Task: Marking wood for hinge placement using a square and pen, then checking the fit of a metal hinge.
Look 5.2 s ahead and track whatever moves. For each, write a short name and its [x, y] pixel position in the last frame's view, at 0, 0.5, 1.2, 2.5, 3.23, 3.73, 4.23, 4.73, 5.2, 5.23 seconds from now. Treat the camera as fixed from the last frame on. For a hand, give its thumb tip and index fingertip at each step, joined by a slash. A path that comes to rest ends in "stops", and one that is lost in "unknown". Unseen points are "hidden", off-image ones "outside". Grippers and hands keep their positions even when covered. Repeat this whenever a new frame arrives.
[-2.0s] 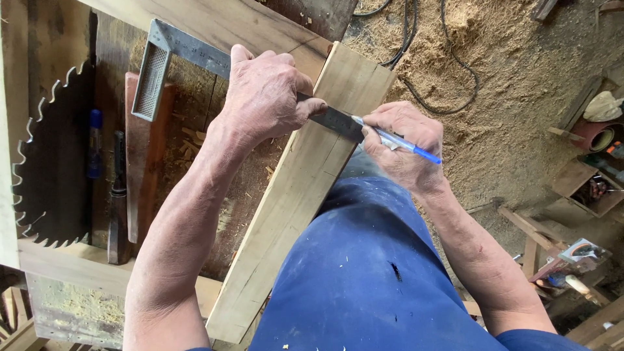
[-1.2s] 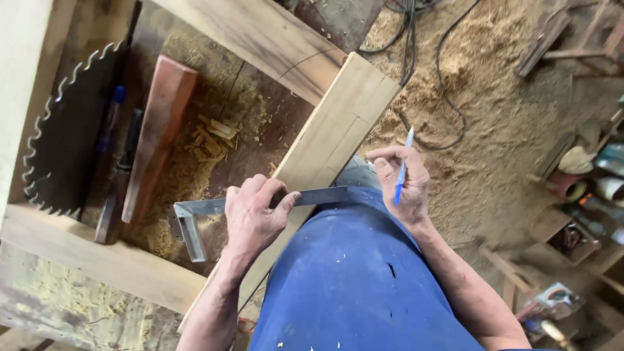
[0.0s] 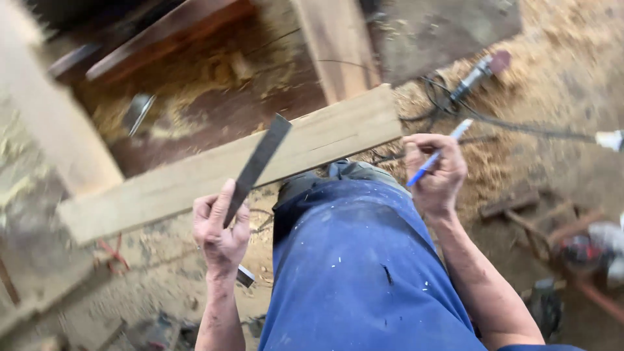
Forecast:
metal try square: [240, 193] [190, 253] [156, 277] [79, 305] [37, 170] stops
blue ballpoint pen: [438, 154] [375, 145] [148, 225] [132, 91] [319, 163] [344, 178] [344, 179] [343, 174] [349, 176] [348, 176]
metal hinge: [138, 113] [138, 113] [138, 113] [125, 107] [305, 141] [331, 158] [341, 155] [342, 152] stops
left hand: [239, 203]/[230, 183] [198, 259]/[168, 253] [157, 276]/[138, 278] [38, 238]/[16, 228] [35, 117]/[35, 101] [68, 120]/[69, 109] [319, 170]/[329, 154] stops
right hand: [409, 141]/[416, 144] [355, 145]/[350, 141] [149, 238]/[140, 235] [144, 91]/[136, 97] [303, 151]/[309, 164] [325, 156]/[336, 175] [329, 153]/[333, 168] [334, 150]/[335, 166] stops

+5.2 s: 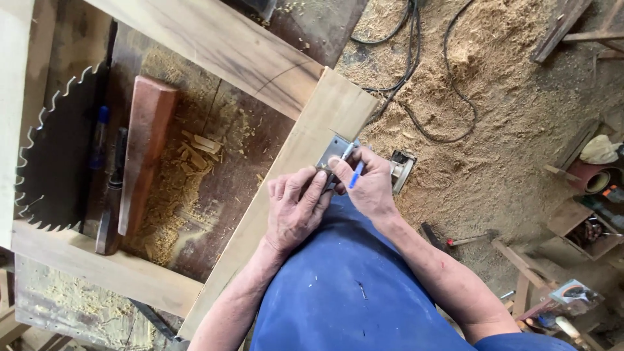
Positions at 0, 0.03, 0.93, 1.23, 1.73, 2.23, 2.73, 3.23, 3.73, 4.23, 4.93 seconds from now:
blue ballpoint pen: [358, 173] [357, 173] [370, 173] [367, 171] [275, 197] [303, 198] [307, 199] [309, 199] [310, 199] [312, 199] [280, 198]
left hand: [327, 189]/[325, 173] [327, 189]/[325, 173] [362, 189]/[368, 175] [370, 182]/[376, 172] [276, 206]/[272, 197] [321, 199]/[304, 183] [319, 197]/[304, 179] [319, 197]/[304, 180] [322, 197]/[307, 178] [325, 198]/[309, 179] [290, 201]/[294, 182]
right hand: [328, 159]/[340, 169] [329, 159]/[340, 169] [339, 162]/[348, 166] [344, 168]/[347, 165] [333, 160]/[344, 171] stops

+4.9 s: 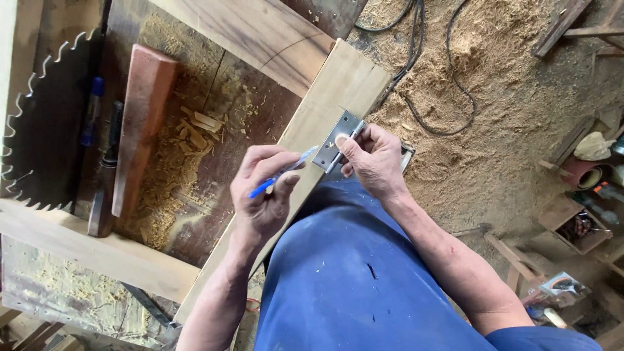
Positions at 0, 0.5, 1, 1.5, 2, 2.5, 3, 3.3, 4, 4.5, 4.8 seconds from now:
blue ballpoint pen: [284, 173] [306, 151] [281, 180] [237, 256] [170, 330] [198, 349] [210, 340] [207, 347] outside [210, 343] [209, 345]
metal hinge: [338, 142] [346, 132] [340, 143] [380, 199] [329, 250] [246, 317] [225, 304] [221, 309] [222, 307] stops
left hand: [294, 176]/[298, 157] [328, 137]/[333, 126] [299, 170]/[301, 168] [246, 250]/[251, 250] [177, 322]/[178, 321] [207, 343]/[203, 341] [213, 335]/[210, 325] [213, 334]/[209, 330] [213, 336]/[209, 331] [222, 324]/[216, 320] [221, 327]/[214, 323]
right hand: [338, 135]/[348, 146] [339, 138]/[348, 146] [339, 137]/[349, 148] [382, 195]/[386, 201] [332, 248]/[337, 253] [245, 314]/[251, 313] [229, 293]/[236, 298] [225, 299]/[231, 304] stops

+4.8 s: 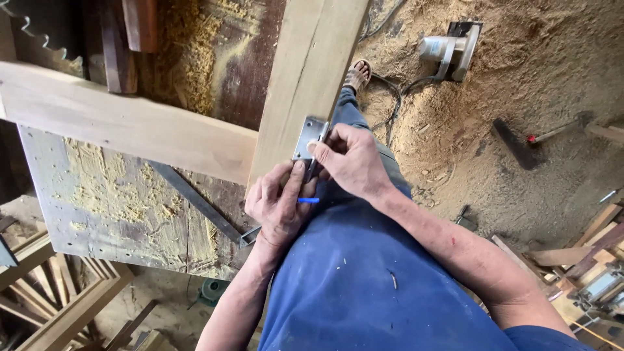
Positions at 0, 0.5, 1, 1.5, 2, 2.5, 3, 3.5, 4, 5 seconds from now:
blue ballpoint pen: [304, 200] [271, 212] [292, 200] [290, 199] [289, 201] [245, 210] [221, 224] [254, 202] [270, 169] [267, 169]
left hand: [314, 177]/[305, 164] [282, 195]/[270, 181] [294, 185]/[288, 174] [292, 183]/[287, 172] [293, 183]/[288, 173] [253, 194]/[251, 178] [236, 224]/[241, 201] [269, 195]/[266, 189] [287, 153]/[288, 151] [285, 158]/[286, 157]

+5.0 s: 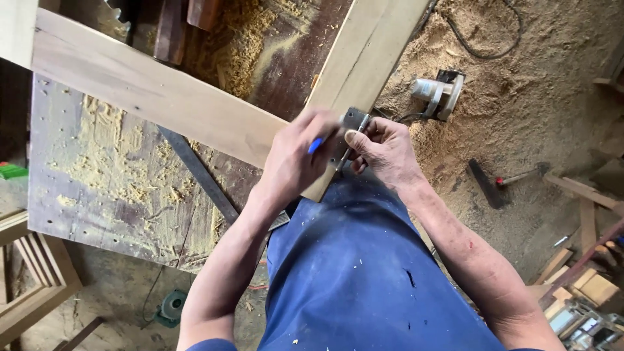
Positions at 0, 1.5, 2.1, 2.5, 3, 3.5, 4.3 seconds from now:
blue ballpoint pen: [318, 143] [126, 187] [143, 190] [143, 190] [143, 190] [143, 190] hidden
metal hinge: [351, 137] [147, 191] [155, 193] stops
left hand: [338, 134]/[340, 132] [140, 185]/[146, 190] [375, 105]/[364, 59] outside outside outside [344, 285]/[340, 284]
right hand: [344, 133]/[355, 144] [317, 238]/[313, 234] [387, 196]/[382, 191] [443, 164]/[433, 164] [468, 167]/[465, 170] [459, 126]/[456, 124] [427, 190]/[424, 182]

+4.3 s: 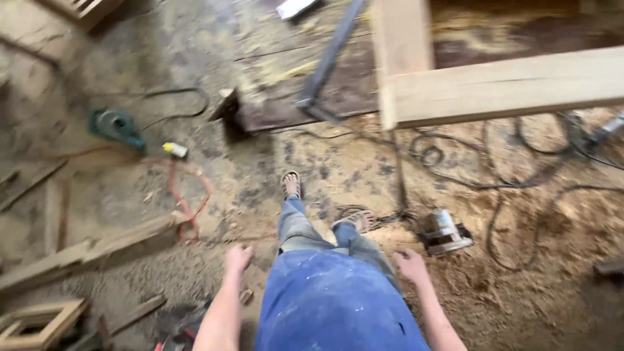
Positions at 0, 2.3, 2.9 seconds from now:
trim router with wooden fence: [230, 114] [229, 130] [201, 164]
left hand: [258, 245]/[253, 242] [247, 145]/[248, 148] [194, 193]/[207, 192]
right hand: [393, 253]/[395, 248] [250, 193]/[257, 190] [222, 233]/[231, 238]

